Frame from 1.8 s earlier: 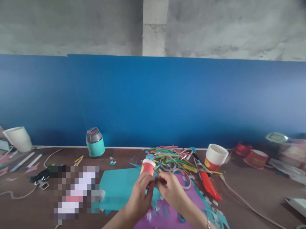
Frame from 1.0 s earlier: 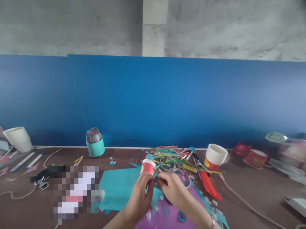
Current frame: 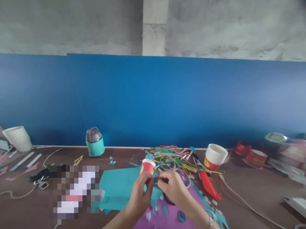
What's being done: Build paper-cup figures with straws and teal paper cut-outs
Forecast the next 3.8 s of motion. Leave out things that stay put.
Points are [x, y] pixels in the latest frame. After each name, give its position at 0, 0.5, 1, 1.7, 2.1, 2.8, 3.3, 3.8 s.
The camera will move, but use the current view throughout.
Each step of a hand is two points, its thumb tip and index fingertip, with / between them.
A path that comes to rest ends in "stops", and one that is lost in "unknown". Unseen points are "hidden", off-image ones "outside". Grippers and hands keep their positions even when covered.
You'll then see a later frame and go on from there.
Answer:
red paper cup figure with straws and teal face: [148, 169] [148, 169] [148, 169] [148, 169] [152, 172] [157, 176] stops
small round teal paper cut-out: [156, 180] [151, 174] [153, 176] [133, 165] [138, 165] [147, 164] [151, 164] [151, 164]
left hand: [152, 179]/[154, 185] [151, 173]/[150, 180] [151, 173]/[150, 179] [136, 164]/[133, 164] [138, 158]/[139, 161] [150, 162]/[149, 167] [152, 165]/[151, 170] [153, 165]/[153, 169]
right hand: [160, 183]/[165, 188] [158, 182]/[154, 178] [156, 177]/[155, 182] [163, 164]/[164, 168] unknown

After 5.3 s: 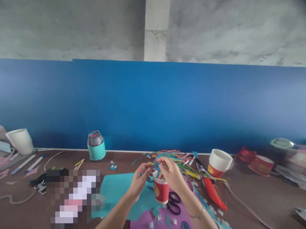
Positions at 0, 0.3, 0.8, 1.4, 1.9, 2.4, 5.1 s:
red paper cup figure with straws and teal face: [162, 188] [164, 186] [164, 179] [163, 180] [162, 184] [162, 187] [162, 190]
small round teal paper cut-out: [151, 167] [152, 169] [148, 169] [147, 167] [149, 166] [153, 167] [144, 173]
left hand: [153, 167]/[154, 169] [154, 169]/[154, 171] [151, 169]/[149, 168] [149, 166]/[149, 166] [151, 166]/[154, 169] [155, 169]/[154, 176] [154, 172]/[154, 176]
right hand: [160, 165]/[157, 162] [166, 160]/[164, 158] [171, 159]/[168, 157] [166, 165]/[162, 162] [162, 164]/[158, 161] [158, 165]/[155, 163] [166, 173]/[163, 173]

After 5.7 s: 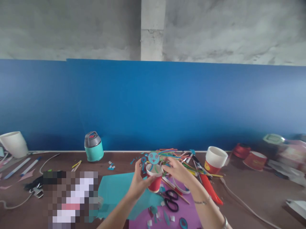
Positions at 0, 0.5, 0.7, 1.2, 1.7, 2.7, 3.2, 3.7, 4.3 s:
red paper cup figure with straws and teal face: [154, 179] [153, 177] [152, 177] [153, 179] [150, 174] [149, 183] [141, 194] [139, 216] [129, 199]
small round teal paper cut-out: [143, 161] [138, 165] [135, 164] [139, 167] [132, 165] [129, 171] [128, 175] [116, 196] hidden
left hand: [156, 175]/[146, 160] [158, 175]/[138, 155] [156, 173]/[139, 156] [156, 176]/[145, 156] [150, 168]/[141, 156] [143, 162]/[143, 158] [141, 165]/[140, 164] [137, 176]/[135, 175] [132, 174]/[121, 164]
right hand: [163, 167]/[161, 162] [156, 166]/[156, 166] [155, 167]/[156, 171] [154, 168]/[157, 171] [159, 160]/[162, 151] [148, 188]/[146, 177] [154, 189]/[151, 182] [155, 206]/[152, 200] [158, 207]/[156, 199]

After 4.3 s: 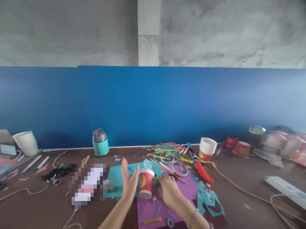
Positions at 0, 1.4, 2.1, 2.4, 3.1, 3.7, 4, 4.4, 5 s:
small teal paper ear cut-out: hidden [147, 177] [161, 170] [160, 173] [159, 173] [158, 171] [156, 167] [161, 169] [158, 173]
thin white tape roll: [180, 169] [180, 168] [163, 164] [163, 164] [162, 167] [168, 167] [175, 168] stops
left hand: [136, 164]/[126, 157] [153, 176]/[153, 178] [161, 180]/[164, 166] [161, 175]/[162, 170] [158, 172]/[161, 174] [158, 169]/[159, 172] [157, 168]/[157, 167] [160, 170]/[161, 168] [158, 169]/[156, 164]
right hand: [160, 191]/[158, 186] [167, 172]/[164, 169] [164, 171]/[162, 174] [163, 171]/[160, 173] [161, 173]/[159, 177] [166, 167]/[164, 172] [169, 170]/[166, 169] [163, 170]/[163, 173] [161, 174]/[161, 177]

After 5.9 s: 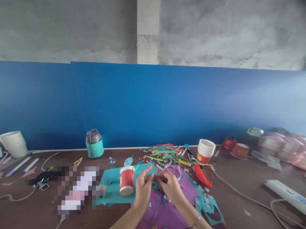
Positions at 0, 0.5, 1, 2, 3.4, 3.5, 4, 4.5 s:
red paper cup figure with straws and teal face: [127, 180] [127, 180] [127, 180] [127, 180] [127, 180] [127, 180] [128, 180] [148, 184]
small round teal paper cut-out: [109, 181] [109, 181] [109, 181] [109, 181] [109, 181] [109, 181] [119, 174] [129, 167]
small teal paper ear cut-out: [154, 176] [155, 175] [157, 174] [156, 175] [157, 175] [157, 175] [163, 170] [163, 156]
left hand: [156, 173]/[153, 167] [154, 173]/[153, 167] [156, 173]/[156, 176] [153, 175]/[154, 178] [155, 176]/[157, 177] [156, 177]/[158, 174] [134, 173]/[126, 170] [153, 185]/[150, 170]
right hand: [157, 178]/[157, 181] [156, 177]/[156, 180] [158, 176]/[159, 182] [157, 175]/[155, 181] [158, 175]/[158, 179] [158, 175]/[159, 180] [162, 169]/[164, 176] [164, 157]/[164, 159]

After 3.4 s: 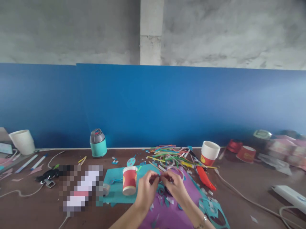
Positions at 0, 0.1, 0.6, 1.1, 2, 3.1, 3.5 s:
red paper cup figure with straws and teal face: [130, 181] [130, 181] [132, 179] [152, 184] [151, 185] stops
small round teal paper cut-out: [112, 181] [112, 181] [122, 174] [132, 167] [130, 171] stops
small teal paper ear cut-out: [160, 176] [160, 176] [165, 171] [166, 158] [157, 156] [156, 157] [155, 155]
left hand: [157, 177]/[159, 178] [158, 178]/[161, 175] [136, 173]/[128, 170] [155, 185]/[153, 171] [156, 187]/[150, 171] [156, 188]/[150, 172] [151, 185]/[148, 171]
right hand: [161, 176]/[160, 180] [160, 176]/[161, 181] [165, 170]/[166, 177] [167, 158]/[167, 160] [158, 157]/[159, 159] [156, 159]/[159, 152] [156, 157]/[157, 152]

